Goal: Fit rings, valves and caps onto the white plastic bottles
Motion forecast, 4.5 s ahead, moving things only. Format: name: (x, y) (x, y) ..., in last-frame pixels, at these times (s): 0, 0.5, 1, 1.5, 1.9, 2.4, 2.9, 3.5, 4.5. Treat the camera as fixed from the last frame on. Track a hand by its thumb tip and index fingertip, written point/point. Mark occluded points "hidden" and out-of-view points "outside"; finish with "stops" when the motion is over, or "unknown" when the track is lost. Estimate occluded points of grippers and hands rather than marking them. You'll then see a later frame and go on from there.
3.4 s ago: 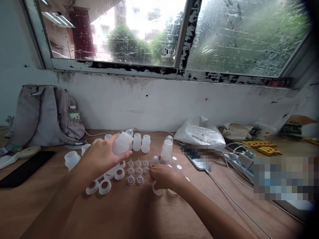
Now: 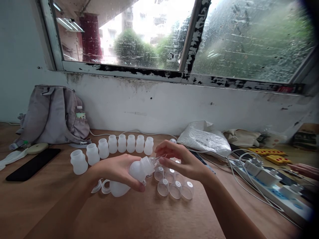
white plastic bottle: hidden (130, 167) (126, 141) (139, 147) (154, 143) (159, 151) (158, 150) (158, 149) (162, 147)
white screw ring: hidden (150, 155) (145, 195) (148, 199) (148, 199) (150, 198) (149, 199) (150, 200) (145, 156)
clear silicone nipple valve: (155, 161) (157, 152) (146, 189) (149, 196) (149, 196) (149, 195) (149, 196) (149, 196) (142, 155)
right hand: (159, 160)/(157, 157) (162, 150)/(162, 151) (149, 185)/(147, 188) (154, 153)/(150, 147) (162, 144)/(161, 145) (163, 148)/(161, 148) (164, 147)/(161, 145) (162, 146)/(160, 143) (146, 158)/(143, 152)

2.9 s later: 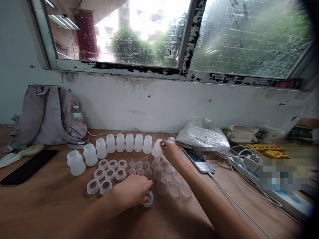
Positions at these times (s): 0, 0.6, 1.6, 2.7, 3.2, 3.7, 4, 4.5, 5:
white screw ring: (148, 199) (148, 200) (142, 155) (156, 175) (160, 165) (159, 161) (152, 162) (120, 190) (119, 191)
clear silicone nipple valve: (148, 195) (148, 196) (140, 155) (146, 171) (150, 179) (151, 179) stops
left hand: (148, 199)/(149, 193) (148, 198)/(148, 193) (140, 158)/(141, 154) (144, 175)/(148, 171) (150, 183)/(153, 177) (154, 183)/(152, 172) (153, 170)/(150, 159) (121, 200)/(122, 182) (126, 190)/(129, 175)
right hand: (163, 145)/(160, 144) (160, 145)/(159, 142) (143, 157)/(141, 151) (159, 187)/(151, 176) (163, 173)/(156, 163) (158, 167)/(155, 156) (151, 162)/(151, 155) (154, 150)/(152, 149) (169, 137)/(171, 131)

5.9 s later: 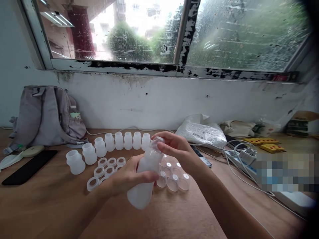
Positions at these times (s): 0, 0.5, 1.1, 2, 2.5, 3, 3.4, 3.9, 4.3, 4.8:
white plastic bottle: (145, 181) (132, 187) (137, 176) (144, 163) (134, 179) (137, 175) (126, 172) (122, 171) (118, 153) (131, 156)
clear dome cap: (157, 146) (162, 135) (184, 160) stops
white screw ring: (154, 153) (150, 159) (146, 149) (152, 152) (147, 150) (150, 153) (144, 153) (141, 155) (143, 184) (142, 200)
clear silicone nipple valve: (157, 145) (154, 147) (149, 140) (156, 147) (152, 140) (154, 146) (149, 147) (145, 148) (143, 176) (142, 197)
left hand: (159, 174)/(160, 169) (138, 171)/(158, 179) (145, 164)/(156, 160) (154, 167)/(147, 158) (148, 171)/(155, 169) (154, 173)/(153, 170) (140, 170)/(144, 169) (133, 177)/(134, 164) (126, 160)/(118, 152) (139, 165)/(131, 154)
right hand: (158, 143)/(151, 140) (172, 131)/(161, 125) (184, 159)/(180, 154) (144, 153)/(152, 153) (159, 138)/(155, 137) (157, 142)/(155, 145) (154, 145)/(149, 144) (149, 147)/(148, 141) (143, 174)/(140, 176) (140, 158)/(139, 155)

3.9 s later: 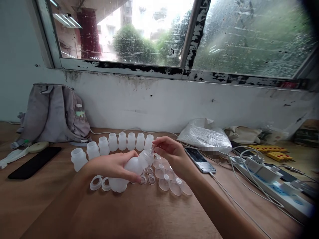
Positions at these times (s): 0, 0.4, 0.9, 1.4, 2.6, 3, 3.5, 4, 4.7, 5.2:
white plastic bottle: (129, 172) (123, 153) (135, 158) (174, 136) (168, 150) stops
white screw ring: (148, 157) (148, 186) (145, 202) (145, 202) (142, 203) (143, 199) (143, 200) stops
clear silicone nipple valve: (152, 150) (148, 178) (145, 199) (145, 199) (143, 200) (142, 198) (141, 202) (138, 209) (135, 191) (133, 190)
left hand: (139, 178)/(139, 165) (130, 160)/(122, 153) (143, 166)/(135, 155) (152, 173)/(148, 168) (143, 209)/(146, 196) (139, 202)/(146, 194) (142, 205)/(145, 197) (139, 203)/(142, 205) (135, 193)/(133, 191) (134, 192)/(132, 188)
right hand: (156, 149)/(154, 143) (147, 176)/(144, 177) (145, 160)/(144, 156) (179, 132)/(178, 132) (144, 208)/(145, 199) (147, 205)/(145, 187) (146, 208)/(142, 190) (148, 208)/(142, 191) (148, 203)/(149, 200) (147, 206)/(148, 202)

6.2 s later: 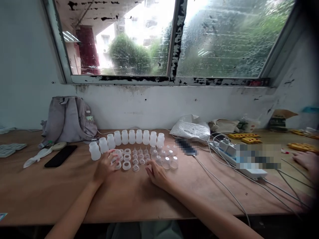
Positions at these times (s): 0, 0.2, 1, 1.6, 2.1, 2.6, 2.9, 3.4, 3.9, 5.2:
white screw ring: (127, 165) (127, 165) (127, 165) (127, 165) (127, 165) (131, 162) (138, 168) (138, 171) (145, 165) (147, 163)
clear silicone nipple valve: (136, 167) (136, 167) (136, 167) (136, 167) (136, 167) (136, 167) (136, 167) (138, 170) (146, 162) (147, 165)
left hand: (118, 160)/(119, 157) (105, 157)/(105, 157) (104, 156)/(105, 156) (117, 157)/(118, 157) (130, 163)/(127, 164) (131, 167)/(131, 166) (140, 172)/(139, 164) (142, 177)/(140, 166) (144, 158)/(144, 162) (146, 168)/(146, 165)
right hand: (149, 168)/(147, 165) (148, 168)/(146, 167) (176, 148)/(174, 144) (182, 144)/(183, 141) (147, 170)/(142, 167) (144, 175)/(142, 174) (147, 168)/(145, 170) (146, 167)/(144, 168) (149, 168)/(146, 161) (149, 165)/(147, 161)

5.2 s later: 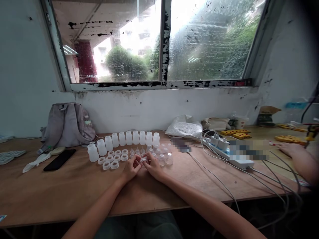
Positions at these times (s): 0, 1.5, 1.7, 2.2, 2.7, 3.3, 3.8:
white screw ring: (143, 161) (144, 159) (145, 159) (144, 154) (145, 153) (145, 154) (146, 156)
white plastic bottle: (93, 153) (92, 152) (93, 151) (123, 149) (135, 153) (135, 154) (136, 155)
left hand: (142, 164)/(142, 161) (97, 150)/(83, 151) (98, 150)/(87, 153) (123, 151)/(119, 144) (134, 157)/(132, 149) (134, 158)/(133, 150) (134, 159)/(134, 151)
right hand: (145, 162)/(143, 158) (147, 163)/(142, 156) (144, 163)/(140, 155) (147, 156)/(142, 149) (146, 154)/(146, 151) (146, 155)/(147, 156) (147, 156)/(148, 157)

